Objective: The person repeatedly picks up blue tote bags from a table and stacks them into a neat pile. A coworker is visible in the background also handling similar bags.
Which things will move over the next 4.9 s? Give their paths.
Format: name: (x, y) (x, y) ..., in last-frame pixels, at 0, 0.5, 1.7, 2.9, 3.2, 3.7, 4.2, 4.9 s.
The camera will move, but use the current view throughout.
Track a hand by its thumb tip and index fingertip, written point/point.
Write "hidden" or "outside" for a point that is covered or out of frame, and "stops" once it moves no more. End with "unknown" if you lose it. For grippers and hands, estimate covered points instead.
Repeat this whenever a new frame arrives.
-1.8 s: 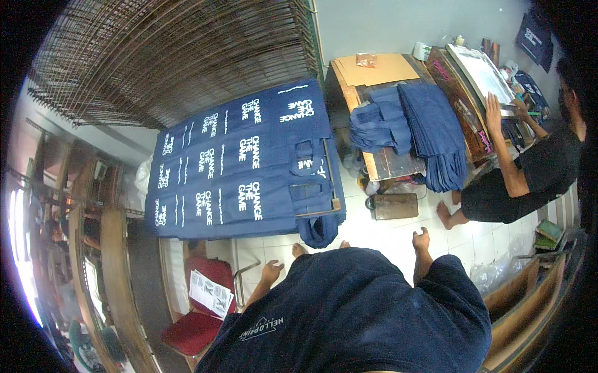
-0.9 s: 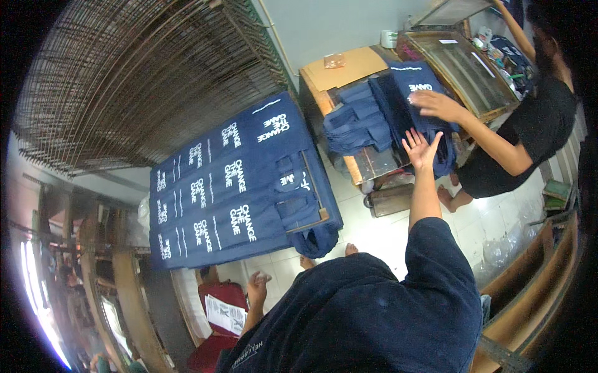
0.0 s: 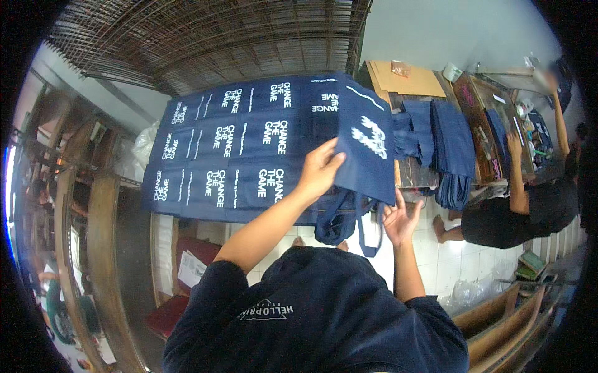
navy printed tote bag: (366, 140) (337, 169) (333, 167) stops
metal wire drying shelf: hidden hidden (255, 6) (255, 147) (250, 142) stops
left hand: (345, 156)/(346, 139) (305, 198)/(300, 183) outside (268, 218)/(273, 218) (273, 247)/(269, 246) (271, 251)/(267, 248) (260, 267)/(251, 265) (257, 264)/(249, 260)
right hand: (418, 200)/(395, 190) (368, 206)/(373, 198) (390, 267)/(397, 267) (398, 239)/(403, 235) (404, 254)/(409, 252) (422, 212)/(425, 210) (447, 198)/(445, 198) (482, 181)/(466, 175)

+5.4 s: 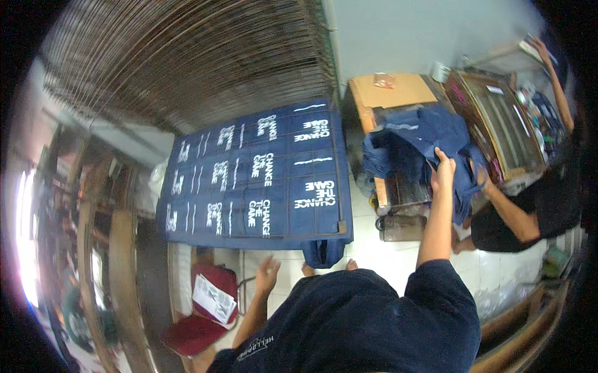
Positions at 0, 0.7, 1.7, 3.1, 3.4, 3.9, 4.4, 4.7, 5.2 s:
navy printed tote bag: (428, 135) (293, 184) (163, 158) (186, 149) stops
left hand: (278, 265)/(272, 257) (269, 144)/(271, 143) (132, 184)/(133, 185) (231, 315)/(230, 317) (235, 290)/(234, 290) (254, 276)/(255, 272) (255, 272)/(256, 271) (257, 276)/(257, 275) (253, 283)/(252, 279)
right hand: (437, 148)/(441, 150) (378, 110)/(383, 81) (190, 163)/(191, 146) (257, 153)/(265, 140) (360, 164)/(374, 158) (408, 269)/(416, 270) (413, 243)/(419, 243) (428, 221)/(432, 221) (455, 199)/(451, 198)

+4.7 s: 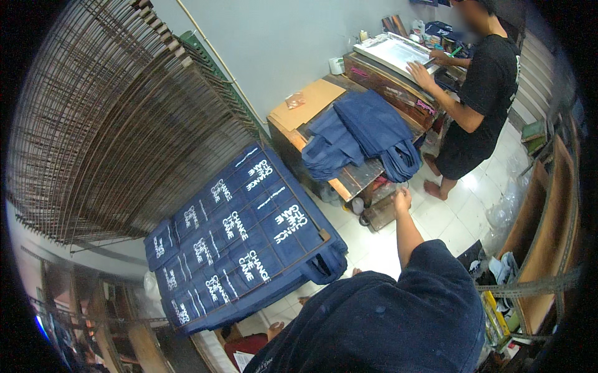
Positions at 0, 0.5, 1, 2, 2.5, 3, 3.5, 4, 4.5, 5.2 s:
navy printed tote bag: hidden (415, 61) (415, 61) (250, 233) (199, 210) (197, 211) (193, 213) (195, 213) (189, 214) (189, 214)
left hand: (284, 325)/(283, 324) (283, 332)/(281, 329) (277, 330)/(273, 327) (178, 273)/(190, 250) (168, 292)/(178, 287) (225, 339)/(231, 338) (221, 338)/(227, 337) (225, 343)/(234, 342) (246, 344)/(250, 345) (286, 325)/(281, 320)
right hand: (397, 188)/(400, 186) (406, 155)/(404, 157) (405, 137)/(389, 142) (253, 224)/(249, 199) (220, 208)/(222, 201) (219, 204)/(222, 197) (219, 198)/(226, 196) (232, 201)/(242, 182) (237, 196)/(252, 179) (409, 249)/(413, 247)

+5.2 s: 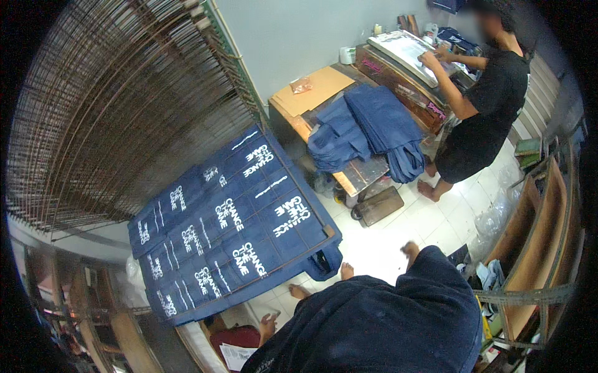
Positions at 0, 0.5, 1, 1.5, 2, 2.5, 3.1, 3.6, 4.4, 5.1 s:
navy printed tote bag: hidden hidden (424, 59) (424, 59) (328, 142) (225, 209) (218, 176) stops
left hand: (282, 319)/(277, 314) (278, 315)/(274, 309) (282, 332)/(277, 327) (265, 307)/(259, 302) (265, 240)/(299, 227) (185, 231)/(199, 208) (212, 314)/(218, 312) (253, 330)/(257, 332) (260, 332)/(262, 333) (264, 347)/(264, 348)
right hand: (406, 244)/(411, 242) (402, 206)/(406, 202) (420, 143)/(415, 149) (397, 133)/(384, 137) (379, 167)/(377, 162) (281, 181)/(274, 161) (252, 167)/(256, 154) (251, 166)/(258, 155) (272, 166)/(281, 150) (262, 171)/(267, 164)

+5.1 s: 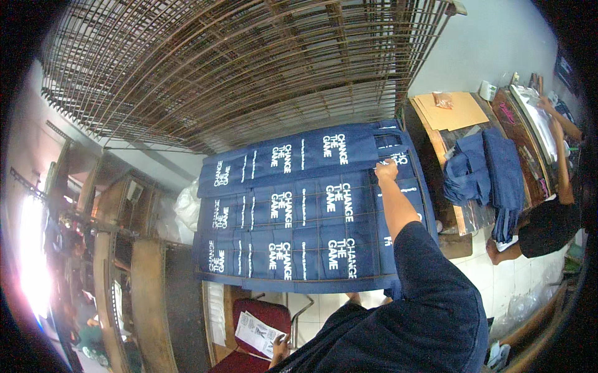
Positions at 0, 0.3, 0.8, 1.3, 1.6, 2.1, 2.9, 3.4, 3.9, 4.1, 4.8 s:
navy printed tote bag: hidden hidden hidden hidden (560, 151) (560, 151) (483, 214) (422, 239) (256, 267) (230, 260) (214, 215)
left hand: (288, 335)/(285, 335) (288, 340)/(284, 340) (295, 320)/(293, 321) (315, 298)/(312, 298) (320, 307)/(316, 307) (308, 333)/(306, 335) (429, 237)/(413, 200) (385, 197)/(394, 189) (230, 263)/(230, 253) (203, 248)/(204, 241) (218, 310)/(216, 308)
right hand: (379, 165)/(386, 160) (380, 161)/(383, 157) (416, 192)/(419, 190) (492, 238)/(493, 238) (510, 230)/(504, 229) (529, 210)/(510, 202) (525, 207)/(520, 194) (499, 170)/(501, 152) (361, 273)/(356, 258) (304, 251)/(299, 232) (254, 225)/(256, 208)

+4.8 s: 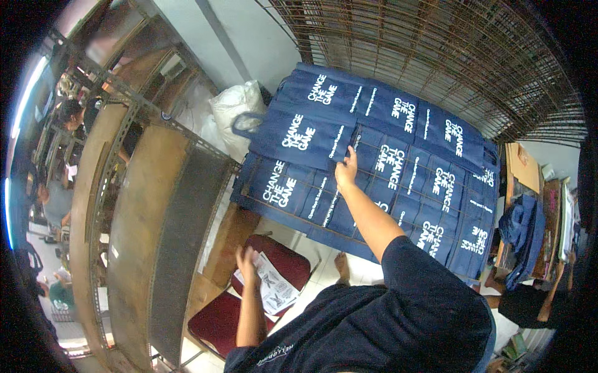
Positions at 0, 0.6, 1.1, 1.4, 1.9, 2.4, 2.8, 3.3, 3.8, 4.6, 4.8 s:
navy printed tote bag: hidden hidden hidden hidden hidden (570, 261) (570, 261) (546, 252) (556, 272) (421, 308) (416, 283)
left hand: (251, 250)/(244, 245) (273, 301)/(269, 300) (276, 296)/(273, 294) (277, 300)/(275, 298) (292, 294)/(289, 290) (329, 274)/(329, 271) (336, 296)/(334, 291) (349, 299)/(347, 294) (449, 281)/(444, 275) (365, 253)/(380, 242) (357, 246)/(369, 225)
right hand: (339, 165)/(348, 147) (342, 166)/(346, 154) (341, 163)/(344, 152) (337, 163)/(344, 152) (428, 184)/(434, 175) (512, 276)/(512, 274) (528, 279)/(520, 269) (522, 259)/(520, 257) (542, 258)/(544, 256) (494, 287)/(498, 275) (487, 260)/(491, 247)

